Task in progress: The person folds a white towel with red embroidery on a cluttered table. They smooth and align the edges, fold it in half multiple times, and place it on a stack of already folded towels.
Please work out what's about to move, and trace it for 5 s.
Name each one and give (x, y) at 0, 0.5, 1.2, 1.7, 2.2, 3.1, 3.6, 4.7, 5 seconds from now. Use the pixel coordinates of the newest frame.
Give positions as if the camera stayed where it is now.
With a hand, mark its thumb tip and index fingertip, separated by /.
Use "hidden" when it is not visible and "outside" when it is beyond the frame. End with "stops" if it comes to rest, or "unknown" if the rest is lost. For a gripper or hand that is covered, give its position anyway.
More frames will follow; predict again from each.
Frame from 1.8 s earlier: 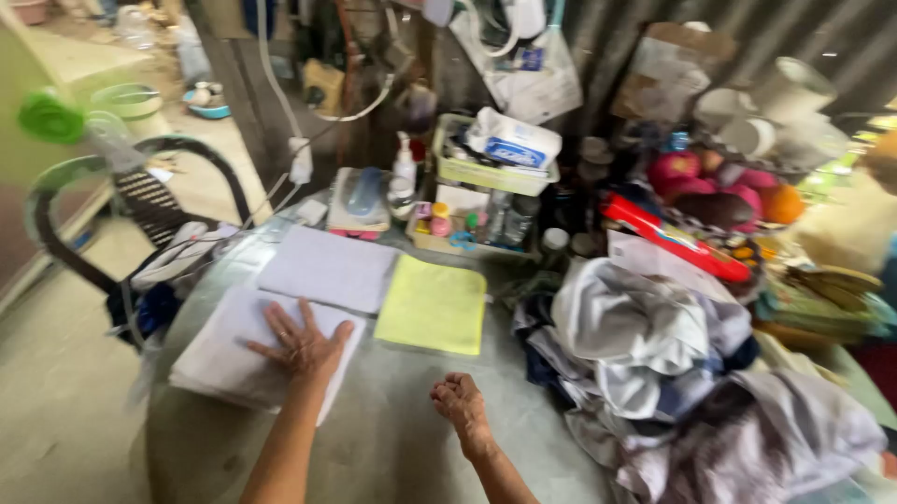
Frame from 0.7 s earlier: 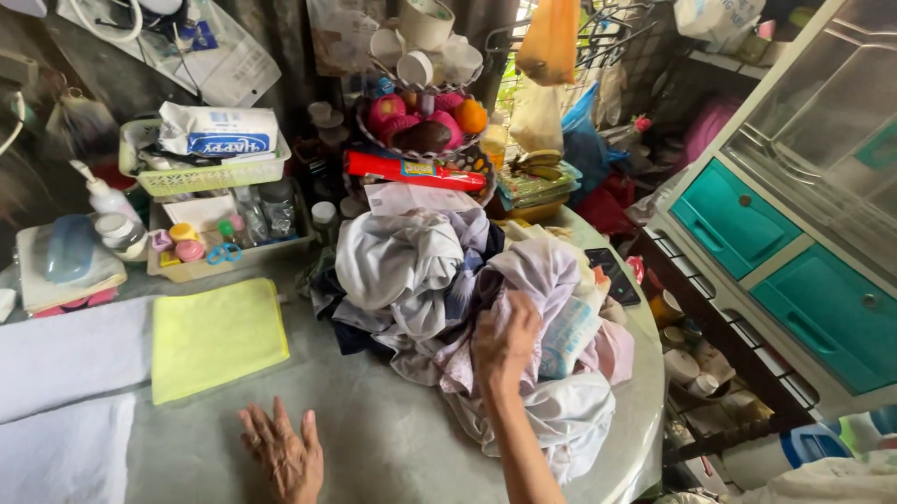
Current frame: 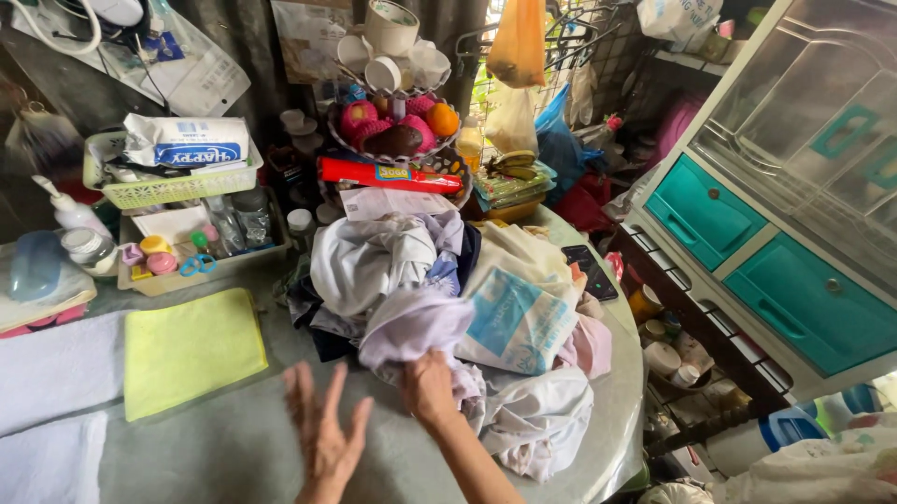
lilac cloth: (416, 336) (359, 376) (376, 394) (439, 411) (440, 409) (440, 407) hidden hidden hidden
white cloth with blue print: (516, 305) (516, 305) (500, 288) (375, 372) (377, 382) (358, 386) (332, 411) (320, 423) (320, 423)
pink towel: (590, 344) (590, 344) (590, 344) (590, 344) (564, 339) (514, 308) (412, 322) (390, 374) (387, 376)
grey-beige towel: hidden hidden hidden (586, 299) (586, 299) (586, 299) (586, 299) (560, 315) (504, 259)
left hand: (367, 404)/(338, 367) (412, 383)/(402, 348) (406, 414)/(404, 372) outside/(407, 461) unknown
right hand: (403, 365)/(405, 375) (411, 411)/(411, 409) (488, 336)/(486, 335) (358, 450)/(349, 441) (536, 331)/(579, 306) (503, 320)/(525, 304) (398, 355)/(393, 340) (560, 322)/(573, 298) (486, 296)/(481, 278)

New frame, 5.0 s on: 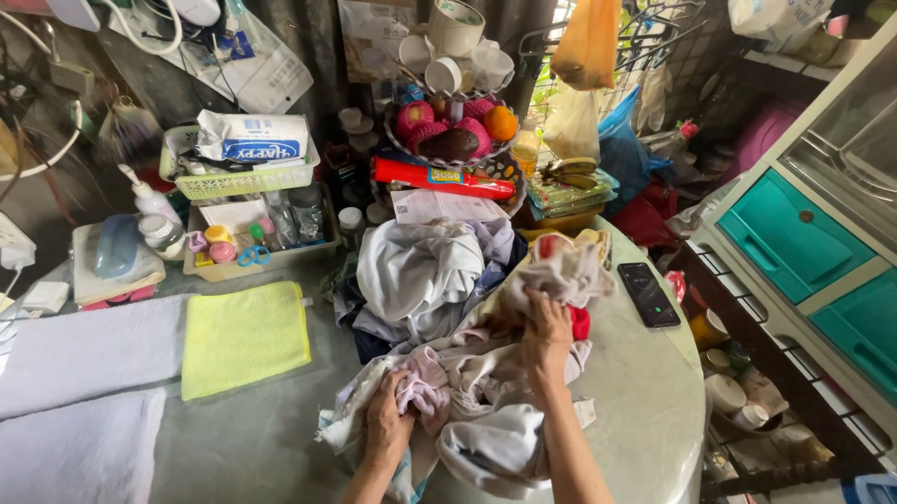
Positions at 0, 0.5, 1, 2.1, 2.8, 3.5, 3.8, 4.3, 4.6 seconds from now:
pink towel: (425, 385) (422, 386) (423, 388) (254, 342) (365, 431) (367, 454) stops
grey-beige towel: (558, 277) (493, 251) (468, 288) (481, 299) (432, 309) (431, 353) (435, 353) (405, 344) (405, 353)
yellow floral cloth with red lining: (575, 301) (575, 301) (575, 301) (575, 301) (575, 301) (568, 306) (568, 296) (519, 287) (527, 301)
left hand: (410, 403)/(410, 374) (409, 401)/(410, 372) (408, 405)/(406, 366) (216, 339)/(167, 279) (415, 377)/(350, 333) (422, 379)/(406, 349) stops
right hand: (533, 312)/(529, 292) (530, 284)/(546, 255) (500, 337)/(499, 299) (512, 341)/(512, 313) (438, 356)/(429, 339) (585, 323)/(631, 325) (555, 327)/(582, 319) (448, 315)/(441, 324) (459, 293)/(466, 304)

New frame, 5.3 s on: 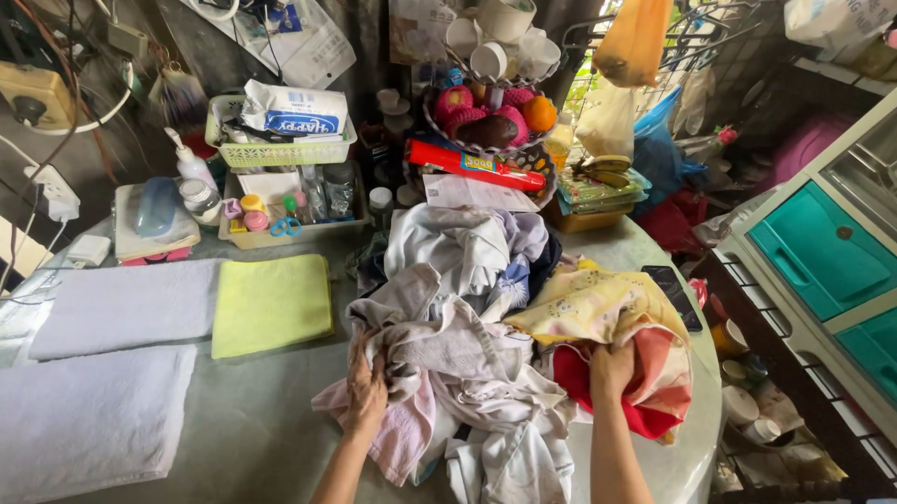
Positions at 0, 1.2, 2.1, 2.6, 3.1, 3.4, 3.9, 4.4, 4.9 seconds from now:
white towel with red embroidery: hidden (520, 281) (446, 348) (443, 320) (446, 337) (421, 329) (357, 375) (245, 402) (129, 445)
grey-beige towel: (428, 333) (401, 327) (381, 334) (381, 330) (379, 332) (354, 329) (349, 334) (344, 340) (281, 417)
yellow floral cloth with red lining: (617, 336) (632, 350) (590, 328) (549, 347) stops
left hand: (377, 353)/(374, 330) (362, 362)/(349, 339) (363, 373)/(351, 348) (418, 381)/(402, 360) (422, 396)/(406, 357) (399, 386)/(383, 344) (276, 377)/(286, 364) (118, 385)/(132, 359) (21, 395)/(41, 371)
right hand: (603, 347)/(622, 334) (563, 285)/(562, 280) (499, 277)/(508, 263) (479, 340)/(483, 339) (485, 320)/(484, 315) (394, 379)/(390, 373) (335, 463)/(334, 446) (412, 361)/(434, 328) (462, 371)/(473, 327)

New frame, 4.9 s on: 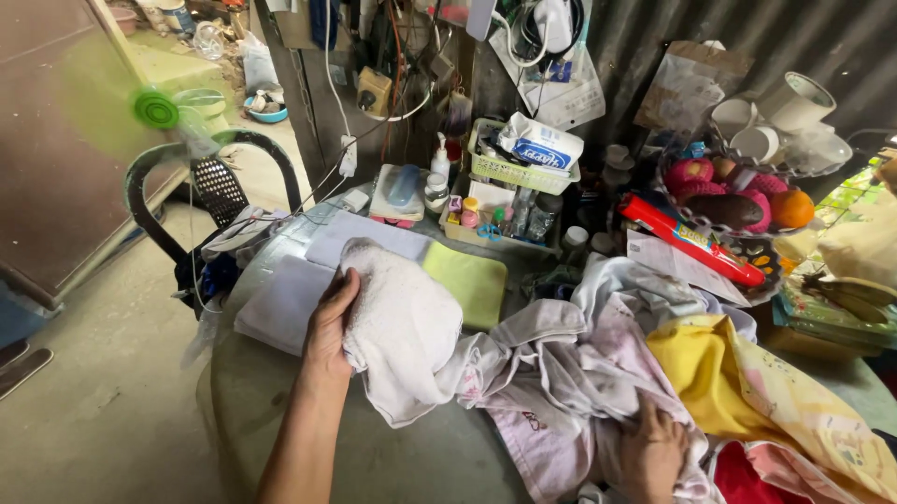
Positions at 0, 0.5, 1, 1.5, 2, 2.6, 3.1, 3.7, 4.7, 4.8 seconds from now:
white towel with red embroidery: (402, 333) (453, 329) (514, 414) (507, 391) (503, 388) (526, 394) (470, 369) (420, 327) (519, 357) (522, 348)
grey-beige towel: (547, 350) (547, 350) (547, 350) hidden hidden hidden (580, 370) (578, 366) (542, 333) (542, 333)
left hand: (356, 272)/(364, 263) (463, 320)/(458, 289) (543, 442)/(538, 379) (425, 346)/(429, 335) (418, 309)/(429, 308) (495, 403)/(491, 404) (418, 305)/(422, 305) (414, 243)/(426, 237) (395, 305)/(402, 301) (385, 294)/(386, 290)
right hand: (608, 424)/(636, 388) (468, 417)/(486, 369) (513, 411)/(495, 407) (595, 332)/(594, 336) (617, 343)/(608, 342) (592, 374)/(588, 374) (593, 393)/(582, 371) (600, 427)/(601, 384) (629, 304)/(636, 302) (651, 300)/(666, 299)

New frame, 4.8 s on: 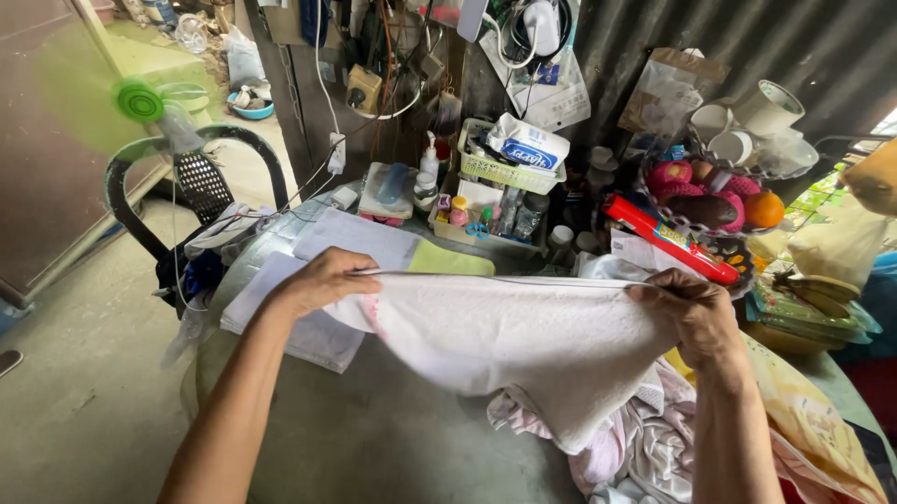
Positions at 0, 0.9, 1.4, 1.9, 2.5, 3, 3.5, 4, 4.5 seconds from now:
white towel with red embroidery: (512, 340) (456, 327) (406, 345) (444, 407) (464, 416) (433, 417) (393, 407) (412, 409) (399, 409)
left hand: (378, 290)/(378, 286) (315, 210)/(304, 227) (185, 216)/(173, 241) (233, 272)/(228, 284) (295, 293)/(295, 282) (367, 345)/(373, 333) (448, 345)/(448, 344) (405, 440)/(399, 434) (373, 449)/(369, 451)
right hand: (632, 294)/(646, 293) (613, 356)/(620, 348) (638, 394)/(625, 376) (657, 372)/(650, 358) (645, 371)/(667, 371) (556, 377)/(555, 367) outside (479, 359)/(477, 362) (448, 374)/(455, 381)

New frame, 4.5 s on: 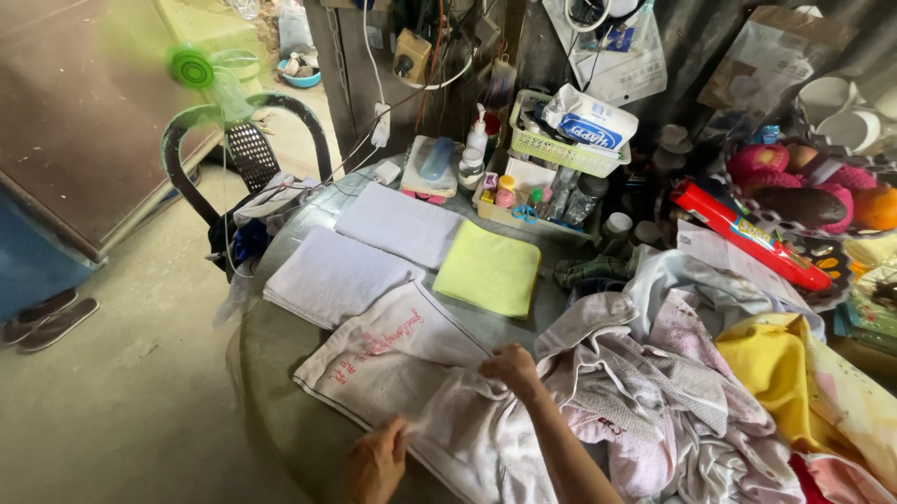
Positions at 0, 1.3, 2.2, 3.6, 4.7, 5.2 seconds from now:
white towel with red embroidery: (435, 392) (509, 300) (487, 255) (460, 334) (467, 331) (465, 365)
left hand: (406, 430)/(403, 431) (388, 193)/(373, 161) (398, 126)/(396, 124) (369, 407)/(368, 408) (369, 381)/(360, 389) (381, 462)/(373, 441)
right hand: (486, 361)/(493, 369) (660, 231)/(670, 203) (615, 174)/(619, 173) (559, 401)/(569, 383) (558, 423)/(555, 410) (531, 469)/(548, 477)

